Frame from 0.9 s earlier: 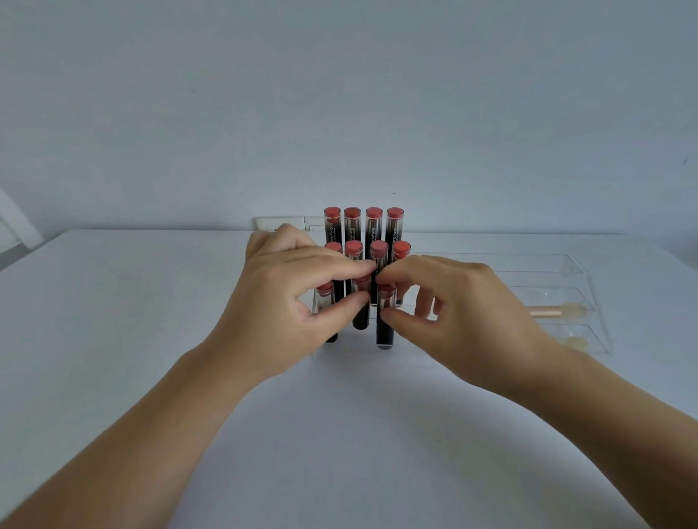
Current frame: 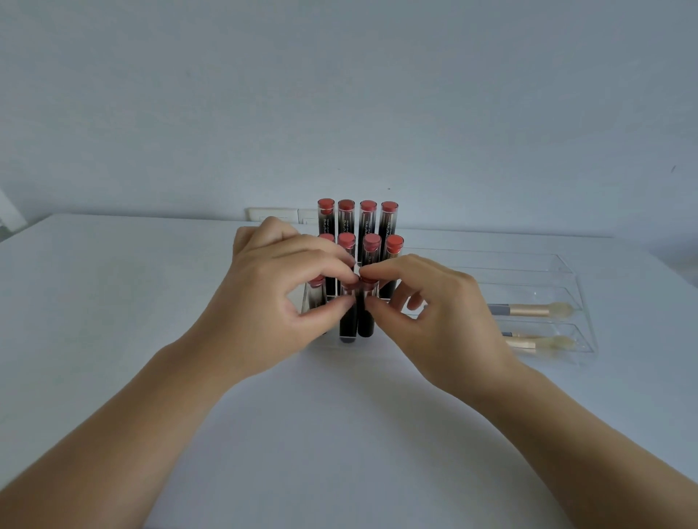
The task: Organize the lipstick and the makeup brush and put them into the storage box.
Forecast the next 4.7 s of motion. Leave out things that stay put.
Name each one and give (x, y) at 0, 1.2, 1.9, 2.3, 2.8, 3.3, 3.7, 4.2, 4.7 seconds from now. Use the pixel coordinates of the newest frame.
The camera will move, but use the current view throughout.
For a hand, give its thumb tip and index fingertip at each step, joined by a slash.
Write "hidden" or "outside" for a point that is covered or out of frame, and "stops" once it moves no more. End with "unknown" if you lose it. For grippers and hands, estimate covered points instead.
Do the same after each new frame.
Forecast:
thick grey-handled makeup brush: (517, 344) (517, 344) (517, 344) (517, 344) (517, 344) (517, 344) (492, 344) (497, 341) (542, 311)
left hand: (353, 294)/(350, 281) (350, 298)/(348, 272) (300, 276)/(319, 262) (314, 282)/(322, 276) (320, 275)/(320, 269) (492, 343)/(490, 330) (463, 330)/(459, 331) (464, 331)/(462, 329) (497, 334)/(464, 297)
right hand: (377, 298)/(359, 277) (373, 305)/(360, 271) (371, 310)/(364, 272) (372, 306)/(363, 269) (454, 282)/(447, 280) (522, 329)/(517, 332) (513, 340)/(494, 335) (511, 340)/(522, 341) (566, 320)/(567, 315)

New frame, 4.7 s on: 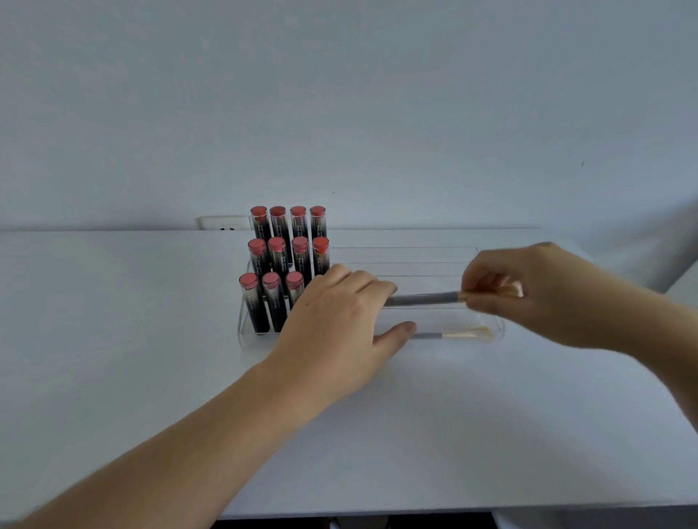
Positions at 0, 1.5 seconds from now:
thick grey-handled makeup brush: (449, 297) (416, 269)
left hand: (412, 320)/(389, 289) (215, 273)/(240, 281)
right hand: (466, 303)/(469, 299) (488, 274)/(475, 290)

